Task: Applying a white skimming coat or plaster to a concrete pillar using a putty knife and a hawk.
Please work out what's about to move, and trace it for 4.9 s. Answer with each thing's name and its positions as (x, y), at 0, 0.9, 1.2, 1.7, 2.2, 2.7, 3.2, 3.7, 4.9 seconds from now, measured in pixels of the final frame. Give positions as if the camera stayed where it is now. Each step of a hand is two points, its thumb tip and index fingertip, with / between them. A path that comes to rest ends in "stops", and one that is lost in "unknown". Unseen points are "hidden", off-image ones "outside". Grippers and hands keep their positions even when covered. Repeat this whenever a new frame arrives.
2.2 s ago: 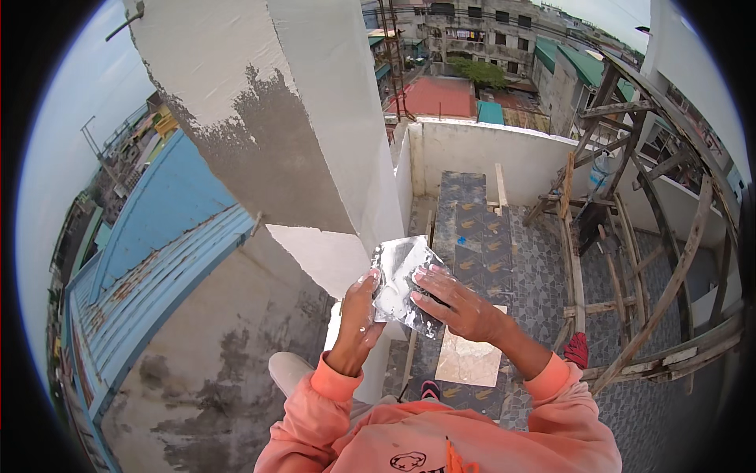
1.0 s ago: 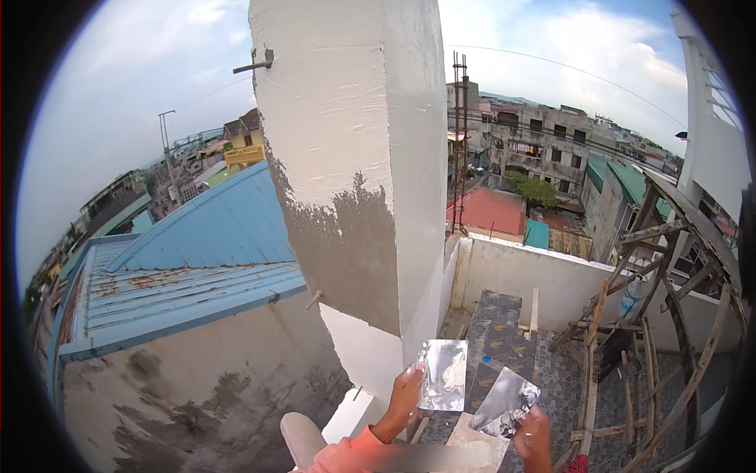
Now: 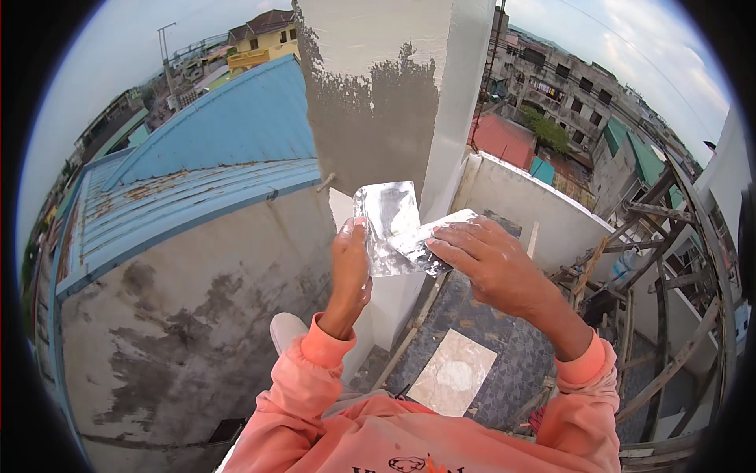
steel plaster blade with a rounded corner: (387, 225) (434, 238) (436, 245) (419, 253) (381, 248) (336, 253) (336, 232) (341, 258) (340, 259)
square-cornered steel putty blade: (432, 242) (474, 299) (463, 296) (464, 285) (470, 0) outside outside outside outside
left hand: (361, 220)/(375, 218) (412, 240)/(419, 250) (421, 254)/(424, 265) (401, 250)/(412, 245) (356, 248)/(368, 243) (313, 257)/(322, 249) (317, 235)/(322, 235) (326, 258)/(332, 258) (328, 260)/(331, 261)
right hand: (472, 263)/(436, 242) (491, 304)/(489, 287) (479, 299)/(477, 283) (481, 287)/(469, 269) (493, 2)/outside outside outside outside outside

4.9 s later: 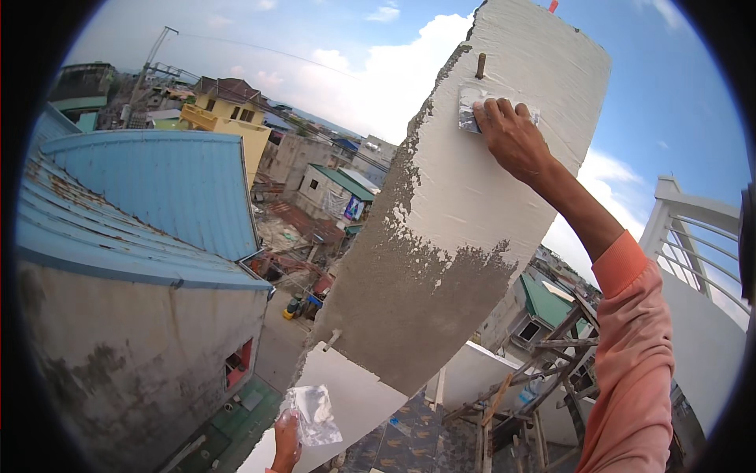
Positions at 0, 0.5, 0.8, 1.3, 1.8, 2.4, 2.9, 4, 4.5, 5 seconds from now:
steel plaster blade with a rounded corner: (311, 415) (307, 411) (293, 407) (287, 403) (288, 405) (286, 396) (288, 399) stops
square-cornered steel putty blade: (494, 112) (431, 34) (449, 40) (443, 27) hidden hidden (451, 52) (495, 98) (437, 98) (389, 135)
left hand: (294, 413)/(298, 416) (287, 407)/(291, 410) (272, 405)/(278, 407) (267, 400)/(273, 403) (266, 400)/(273, 399) (265, 392)/(274, 390) (266, 393)/(274, 393) (267, 397)/(274, 398) stops
right hand: (491, 126)/(485, 103) (421, 66)/(435, 43) (436, 64)/(454, 50) (429, 52)/(446, 38) (443, 56)/(461, 50) (440, 43)/(455, 36) (430, 68)/(443, 56) (478, 124)/(494, 104) (432, 119)/(449, 106) (364, 140)/(373, 124)

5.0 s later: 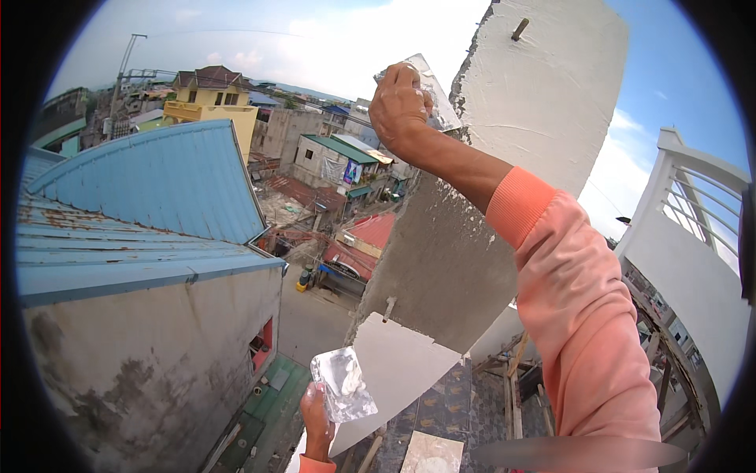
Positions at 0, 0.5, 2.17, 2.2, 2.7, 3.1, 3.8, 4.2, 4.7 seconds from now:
steel plaster blade with a rounded corner: (343, 384) (344, 382) (335, 390) (337, 389) (341, 383) (349, 384) (450, 360) (446, 378) (360, 424)
square-cornered steel putty blade: (423, 93) (465, 62) (471, 99) (497, 93) (476, 159) (435, 282) (492, 375) (510, 377) (476, 416)
left hand: (320, 384)/(326, 383) (320, 383)/(326, 383) (313, 390)/(320, 388) (315, 388)/(321, 386) (319, 385)/(324, 382) (328, 386)/(332, 377) (433, 365)/(440, 355) (423, 380)/(426, 370) (336, 432)/(337, 416)
right hand: (397, 100)/(404, 82) (439, 72)/(444, 59) (470, 132)/(472, 103) (499, 119)/(502, 91) (469, 173)/(469, 145) (459, 297)/(446, 271) (508, 384)/(500, 383) (523, 388)/(514, 377) (492, 424)/(483, 416)

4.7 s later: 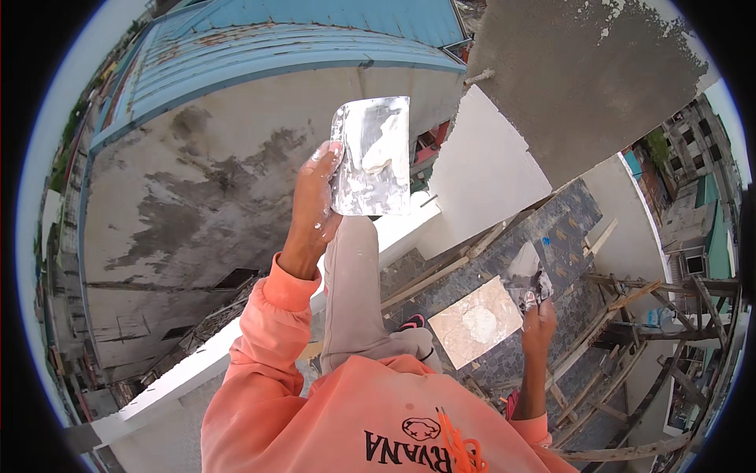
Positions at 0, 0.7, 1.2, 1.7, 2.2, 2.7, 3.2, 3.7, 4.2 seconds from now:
steel plaster blade with a rounded corner: (371, 156) (450, 145) (468, 178) (449, 181) (446, 175) (446, 173) (439, 170) (437, 209) (436, 214)
square-cornered steel putty blade: (527, 277) (472, 211) (463, 211) (456, 215) (445, 206) (449, 210) (480, 202) (648, 111) hidden
left hand: (338, 146)/(355, 138) (428, 146)/(419, 159) (442, 185)/(453, 170) (423, 193)/(437, 177) (405, 188)/(434, 175) (411, 175)/(434, 170) (409, 166)/(426, 163) (420, 203)/(424, 202) (418, 206)/(430, 201)
right hand: (531, 300)/(533, 283) (473, 225)/(477, 216) (468, 216)/(475, 206) (462, 215)/(471, 206) (457, 207)/(469, 198) (462, 213)/(470, 203) (482, 214)/(492, 203) (644, 129)/(669, 112) unknown

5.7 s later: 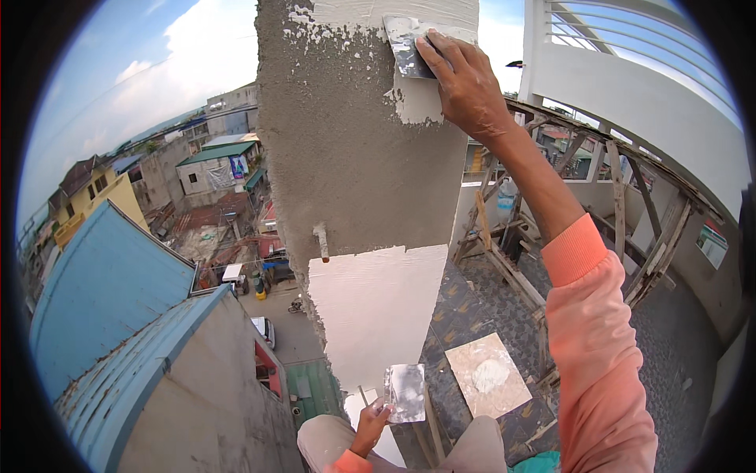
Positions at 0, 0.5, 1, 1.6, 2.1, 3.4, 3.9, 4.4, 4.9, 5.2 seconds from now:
steel plaster blade with a rounded corner: (404, 393) (414, 395) (412, 389) (432, 388) (417, 399) (427, 403) (469, 378) (508, 354) (531, 327) (535, 319)
square-cornered steel putty blade: (419, 50) (423, 176) (472, 316) (529, 374) (510, 410) (499, 388) (526, 374) (548, 336) (559, 316) (555, 324)
left hand: (391, 406)/(394, 399) (399, 405)/(403, 400) (397, 401)/(401, 380) (416, 378)/(421, 377) (408, 386)/(408, 388) (426, 391)/(415, 396) (458, 372)/(461, 375) (497, 348)/(499, 350) (521, 320)/(526, 321) (528, 312)/(533, 314)
right hand: (447, 73)/(421, 42) (431, 198)/(414, 171) (477, 339)/(476, 316) (534, 380)/(535, 371) (513, 409)/(513, 409) (504, 389)/(503, 383) (526, 380)/(528, 371) (552, 343)/(552, 337) (559, 328)/(561, 320) (556, 337)/(559, 320)

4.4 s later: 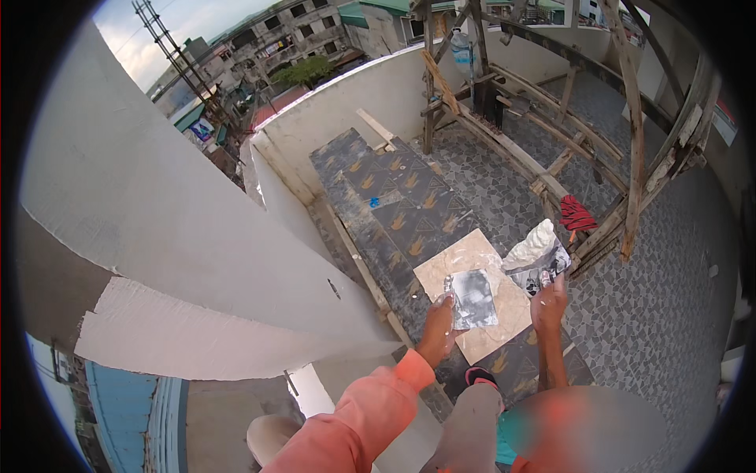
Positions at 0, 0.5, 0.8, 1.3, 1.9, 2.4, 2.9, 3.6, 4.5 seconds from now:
steel plaster blade with a rounded corner: (470, 300) (493, 269) (493, 261) (479, 278) (446, 287) (422, 333) (272, 366) (206, 380) (182, 383)
square-cornered steel putty blade: (537, 263) (548, 243) (532, 283) (520, 300) (590, 239) (482, 294) (419, 313) (204, 442) hidden
left hand: (447, 295)/(456, 294) (469, 261)/(482, 257) (473, 254)/(489, 249) (455, 269)/(471, 270) (409, 280)/(433, 269) (380, 323)/(404, 310) (240, 361)/(259, 349) (183, 376)/(196, 364) (158, 379)/(172, 364)
right hand: (544, 276)/(545, 262) (549, 268)/(553, 250) (537, 303)/(539, 281) (532, 332)/(519, 317) (606, 267)/(609, 237) (497, 294)/(484, 275) (447, 312)/(435, 289) (246, 466)/(195, 452) unknown

